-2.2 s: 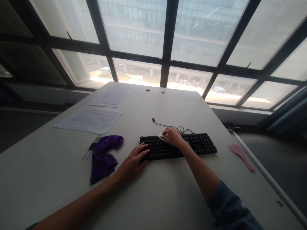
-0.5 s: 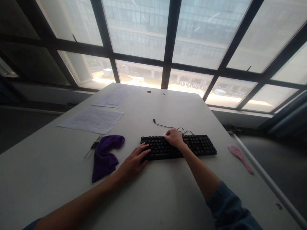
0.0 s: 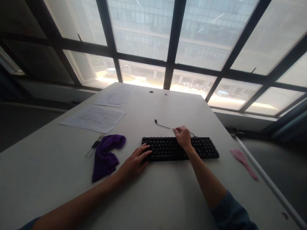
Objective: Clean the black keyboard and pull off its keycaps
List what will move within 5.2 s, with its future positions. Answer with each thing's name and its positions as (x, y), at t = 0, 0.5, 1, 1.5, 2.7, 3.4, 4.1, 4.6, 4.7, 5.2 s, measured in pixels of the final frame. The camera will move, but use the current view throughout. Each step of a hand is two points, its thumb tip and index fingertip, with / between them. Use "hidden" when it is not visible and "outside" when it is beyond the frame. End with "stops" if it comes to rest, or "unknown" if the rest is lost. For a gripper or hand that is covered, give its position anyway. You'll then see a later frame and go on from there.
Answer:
white cleaning wipe: (175, 131) (171, 136) (172, 138) (174, 138) (170, 139) (165, 148) (186, 148) (199, 147) stops
right hand: (174, 129)/(173, 131) (172, 135)/(172, 137) (170, 137)/(170, 138) (173, 136)/(173, 138) (163, 150)/(167, 138) (155, 166)/(160, 148) (178, 159)/(183, 147) (202, 153)/(208, 142) (203, 154)/(206, 143) (206, 153)/(202, 152)

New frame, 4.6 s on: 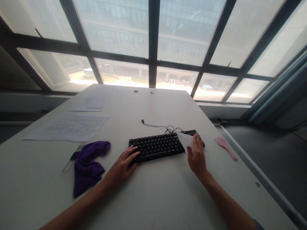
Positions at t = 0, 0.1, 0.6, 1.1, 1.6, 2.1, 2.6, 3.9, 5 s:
white cleaning wipe: (186, 141) (186, 141) (185, 143) (186, 140) (186, 142) (193, 140) (188, 139) (202, 149) (192, 142)
right hand: (188, 146)/(194, 135) (189, 147)/(192, 136) (192, 145)/(190, 145) (190, 146)/(187, 145) (187, 149)/(184, 143) (197, 143)/(194, 141) (188, 146)/(185, 142) (206, 142)/(202, 139) (191, 135)/(189, 133)

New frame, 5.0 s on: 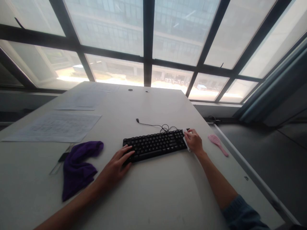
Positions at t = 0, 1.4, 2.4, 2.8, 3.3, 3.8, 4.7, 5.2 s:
white cleaning wipe: (186, 141) (192, 139) (176, 138) (183, 135) (176, 135) (193, 136) (192, 136) (187, 133)
right hand: (186, 134)/(183, 132) (195, 132)/(193, 130) (176, 135)/(172, 135) (185, 132)/(180, 129) (177, 137)/(175, 135) (195, 131)/(193, 130) (195, 135)/(191, 132) (191, 136)/(185, 132)

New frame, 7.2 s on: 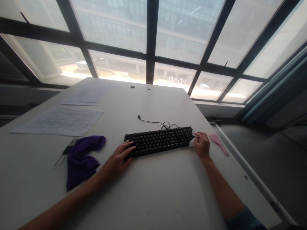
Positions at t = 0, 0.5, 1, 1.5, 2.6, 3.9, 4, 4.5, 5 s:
white cleaning wipe: (193, 141) (191, 140) (193, 139) (135, 153) (136, 149) hidden hidden (126, 158) (99, 140)
left hand: (132, 157)/(136, 148) (131, 157)/(135, 147) (132, 158)/(135, 147) (132, 161)/(135, 147) (132, 158)/(136, 156) (126, 169)/(132, 166) (124, 167)/(129, 164) (127, 158)/(132, 154) (104, 137)/(101, 134)
right hand: (197, 138)/(193, 134) (194, 139)/(189, 137) (198, 137)/(193, 134) (142, 151)/(138, 149) (136, 157)/(132, 158) (128, 172)/(125, 176) (128, 170)/(126, 172) (134, 162)/(129, 163) (181, 137)/(176, 135)

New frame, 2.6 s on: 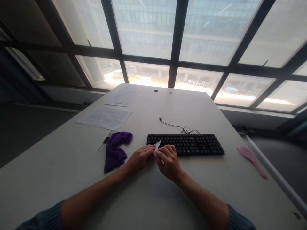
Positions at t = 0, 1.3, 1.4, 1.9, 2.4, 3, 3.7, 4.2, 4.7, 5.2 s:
white cleaning wipe: (157, 148) hidden hidden (150, 155) (129, 135) (133, 130) (183, 159) (187, 164) (184, 164) (191, 160)
left hand: (154, 155)/(157, 155) (148, 164)/(154, 163) (147, 162)/(151, 161) (151, 155)/(154, 152) (133, 133)/(131, 130) (132, 128)/(132, 127) (182, 151)/(177, 151) (181, 162)/(178, 160) (179, 153)/(176, 145) (183, 162)/(179, 141)
right hand: (158, 155)/(155, 156) (150, 168)/(148, 171) (151, 166)/(148, 167) (156, 159)/(152, 160) (204, 144)/(199, 141) (251, 164)/(255, 162) (187, 165)/(188, 151) (190, 158)/(190, 162) (189, 163)/(187, 148) (198, 151)/(199, 140)

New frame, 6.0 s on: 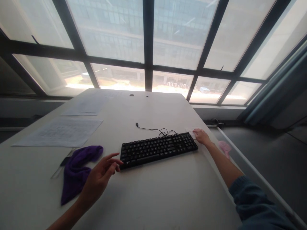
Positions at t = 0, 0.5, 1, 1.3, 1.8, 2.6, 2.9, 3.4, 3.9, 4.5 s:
left hand: (118, 163)/(119, 155) (107, 162)/(109, 157) (117, 169)/(119, 161) (113, 165)/(111, 156) (116, 170)/(116, 159) (84, 168)/(87, 158) (67, 165)/(71, 159) (80, 161)/(83, 156) (104, 162)/(107, 155) (107, 164)/(112, 155)
right hand: (195, 131)/(193, 131) (215, 143)/(220, 145) (235, 158)/(233, 155) (203, 150)/(201, 145) (190, 148)/(191, 143) (192, 147)/(193, 143) (192, 147)/(193, 144) (191, 148)/(193, 144) (188, 148)/(190, 143) (188, 146)/(190, 143)

